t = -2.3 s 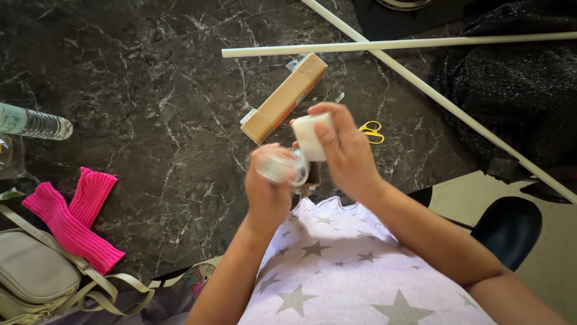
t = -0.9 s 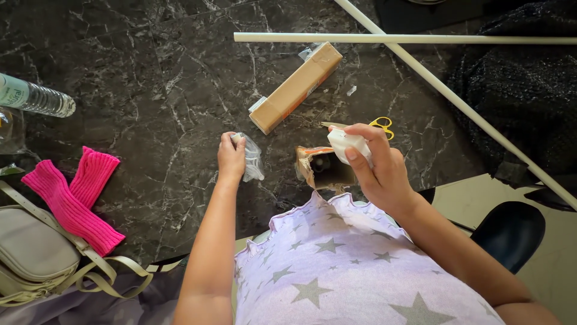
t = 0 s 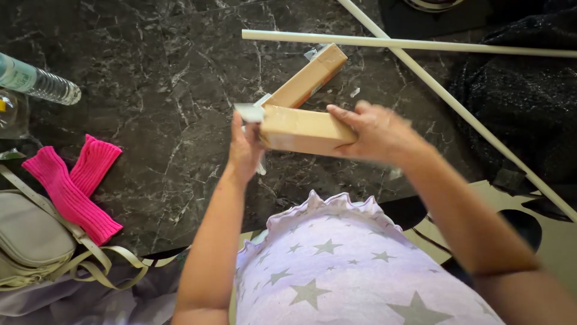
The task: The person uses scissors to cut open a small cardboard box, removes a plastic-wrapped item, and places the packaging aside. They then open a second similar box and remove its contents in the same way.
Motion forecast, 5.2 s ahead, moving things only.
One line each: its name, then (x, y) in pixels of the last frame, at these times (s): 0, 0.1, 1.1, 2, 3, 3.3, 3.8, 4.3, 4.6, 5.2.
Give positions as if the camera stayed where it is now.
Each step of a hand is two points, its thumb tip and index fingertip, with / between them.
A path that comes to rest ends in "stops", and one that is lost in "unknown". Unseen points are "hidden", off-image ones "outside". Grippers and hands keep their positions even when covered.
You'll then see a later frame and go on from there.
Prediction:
torn cardboard box with white end cap: (316, 133) (338, 134) (337, 164) (349, 136) (394, 78) (386, 100) (343, 116) (343, 119) (342, 114) (330, 107)
left hand: (240, 113)/(273, 113) (252, 128)/(284, 123) (298, 162)/(313, 155) (294, 142)/(312, 140) (330, 146)/(336, 124) (322, 144)/(301, 113) (335, 137)/(329, 125) (334, 142)/(326, 119) (332, 134)/(323, 118) (310, 151)/(311, 147)
right hand: (340, 158)/(333, 111) (346, 158)/(333, 111) (371, 172)/(337, 140) (335, 171)/(369, 89) (463, 52)/(406, 47) (441, 72)/(403, 60) (355, 129)/(357, 104) (352, 125)/(352, 112) (347, 120)/(349, 105) (310, 131)/(319, 127)

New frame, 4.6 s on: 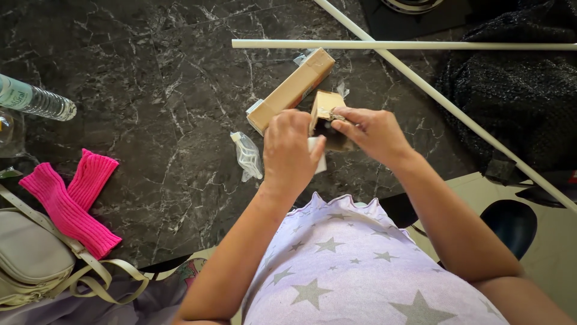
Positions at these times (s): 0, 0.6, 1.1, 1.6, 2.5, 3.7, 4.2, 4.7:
torn cardboard box with white end cap: (330, 119) (319, 113) (336, 116) (337, 115) (345, 103) (378, 84) (354, 77) (373, 75)
clear bag of white hooks: hidden hidden hidden hidden (312, 167) (233, 148) (233, 157) (233, 157)
left hand: (321, 139)/(312, 125) (303, 157)/(304, 152) (321, 167)/(318, 165) (325, 170)/(327, 162) (312, 164)/(303, 167) (243, 157)/(222, 146) (271, 144)/(287, 144) (287, 160)/(272, 144)
right hand: (336, 125)/(338, 110) (300, 137)/(309, 133) (361, 95)/(333, 98) (362, 85)/(339, 87) (367, 74)/(343, 77) (385, 69)/(357, 73) (342, 96)/(364, 64) (364, 84)/(389, 61)

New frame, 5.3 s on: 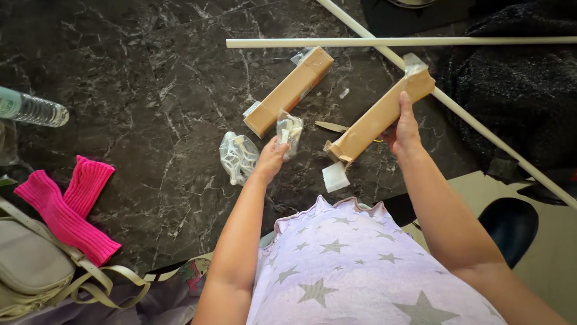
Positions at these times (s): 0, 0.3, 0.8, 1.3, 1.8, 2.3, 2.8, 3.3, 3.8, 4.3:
torn cardboard box with white end cap: (380, 116) (361, 125) (332, 144) (340, 140) (384, 93) (381, 98) stops
sealed cardboard box with orange label: (288, 91) (288, 91) (288, 91) (288, 91) (288, 91) (284, 124) (283, 119) (286, 122) (300, 127) (310, 151)
yellow-handled scissors: (335, 127) (335, 127) (335, 127) (335, 127) (335, 127) (363, 121) (359, 138) (390, 156) (383, 141) hidden
clear bag of small cream fittings: (288, 134) (271, 146) (219, 176) (207, 161) (220, 174) stops
left hand: (289, 144)/(290, 134) (271, 157)/(281, 140) (236, 178)/(252, 154) (224, 168)/(205, 157) (270, 137)/(249, 103) (274, 150)/(274, 142) (261, 141)/(292, 149) (268, 136)/(293, 145) (309, 172)/(284, 133) (312, 170)/(298, 136)
right hand: (406, 93)/(389, 99) (391, 101)/(371, 104) (365, 114)/(343, 116) (366, 114)/(351, 116) (412, 82)/(397, 86) (355, 145)/(350, 128) (357, 149)/(351, 137) (353, 163)/(353, 167) (330, 148)/(335, 140) (373, 168)/(368, 165)

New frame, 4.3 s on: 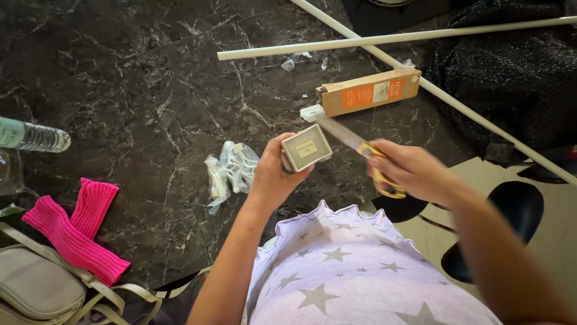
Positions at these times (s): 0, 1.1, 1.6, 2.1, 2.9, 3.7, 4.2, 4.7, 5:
sealed cardboard box with orange label: (304, 150) (305, 145) (315, 147) (311, 130) (309, 134) (310, 136) (308, 136) (309, 137) (316, 142)
yellow-handled scissors: (364, 150) (367, 112) (370, 92) (342, 102) (388, 132) (380, 108) (378, 105) (378, 94) (365, 109)
left hand: (308, 168)/(291, 136) (263, 140)/(288, 139) (283, 146)/(306, 157) (326, 141)/(295, 113) (321, 150)/(295, 121) (322, 150)/(295, 119) (322, 149)/(295, 121) (324, 151)/(299, 126) (331, 152)/(303, 132)
right hand: (369, 160)/(363, 158) (346, 161)/(348, 146) (340, 140)/(349, 125) (373, 115)/(367, 120) (413, 124)/(396, 120) (406, 105)/(400, 114) (406, 100)/(402, 112) (402, 88)/(410, 98) (409, 110)/(439, 122)

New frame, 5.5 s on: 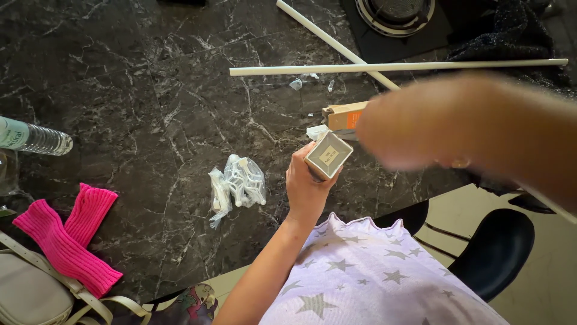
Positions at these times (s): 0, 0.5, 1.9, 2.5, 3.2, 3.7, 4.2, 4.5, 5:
sealed cardboard box with orange label: (327, 156) (313, 160) (317, 174) (314, 177) (316, 175) (313, 174) (316, 173) (315, 174) (320, 178)
yellow-handled scissors: (350, 135) (381, 134) hidden hidden (378, 124) (361, 150) (355, 154) (332, 154) (328, 153)
left hand: (339, 167)/(312, 147) (326, 172)/(289, 147) (304, 167)/(301, 160) (327, 188)/(299, 171) (326, 188)/(300, 169) (322, 188)/(295, 169) (323, 187)/(297, 169) (324, 187)/(296, 169) (328, 192)/(300, 174)
right hand: (393, 130)/(416, 139) (394, 138)/(408, 145) (377, 156)/(373, 145) (384, 153)/(384, 146) (385, 123)/(395, 125) (388, 160)/(363, 138) (409, 166)/(359, 137) (386, 153)/(364, 139) (365, 146)/(360, 147)

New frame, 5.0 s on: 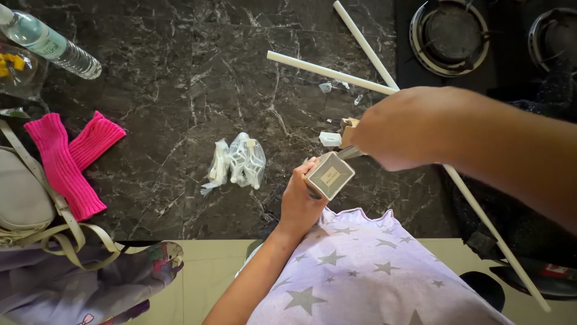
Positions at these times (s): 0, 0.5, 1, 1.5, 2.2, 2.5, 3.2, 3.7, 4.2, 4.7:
sealed cardboard box with orange label: (328, 177) (325, 181) (303, 166) (286, 165) (293, 136) (294, 137) (299, 141) (301, 142) stops
yellow-handled scissors: (350, 153) (404, 152) (393, 156) (354, 172) (396, 158) (380, 145) (371, 140) (371, 130) (385, 133) (393, 149)
left hand: (330, 193)/(311, 167) (321, 196)/(315, 166) (302, 188)/(309, 152) (289, 185)/(293, 154) (306, 154)/(287, 135) (304, 155)/(286, 136) (305, 160)/(288, 139) stops
right hand: (389, 158)/(382, 158) (406, 168)/(378, 148) (397, 166)/(376, 149) (355, 184)/(338, 160) (422, 171)/(412, 159) (400, 158)/(375, 127) (410, 149)/(371, 125) (412, 139)/(375, 121) (395, 163)/(389, 132) (419, 159)/(396, 137)

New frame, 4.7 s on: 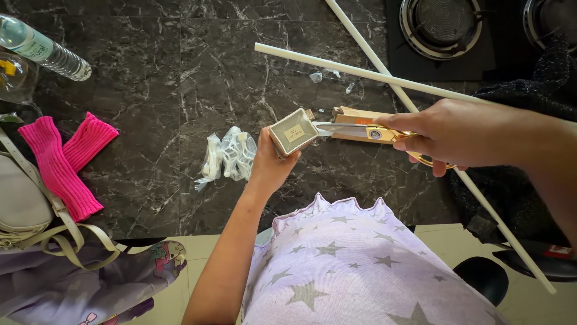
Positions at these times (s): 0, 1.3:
sealed cardboard box with orange label: (294, 132) (287, 149)
yellow-handled scissors: (379, 135) (363, 147)
left hand: (298, 152)/(279, 129) (297, 171)/(291, 141)
right hand: (404, 143)/(382, 123) (376, 153)/(354, 146)

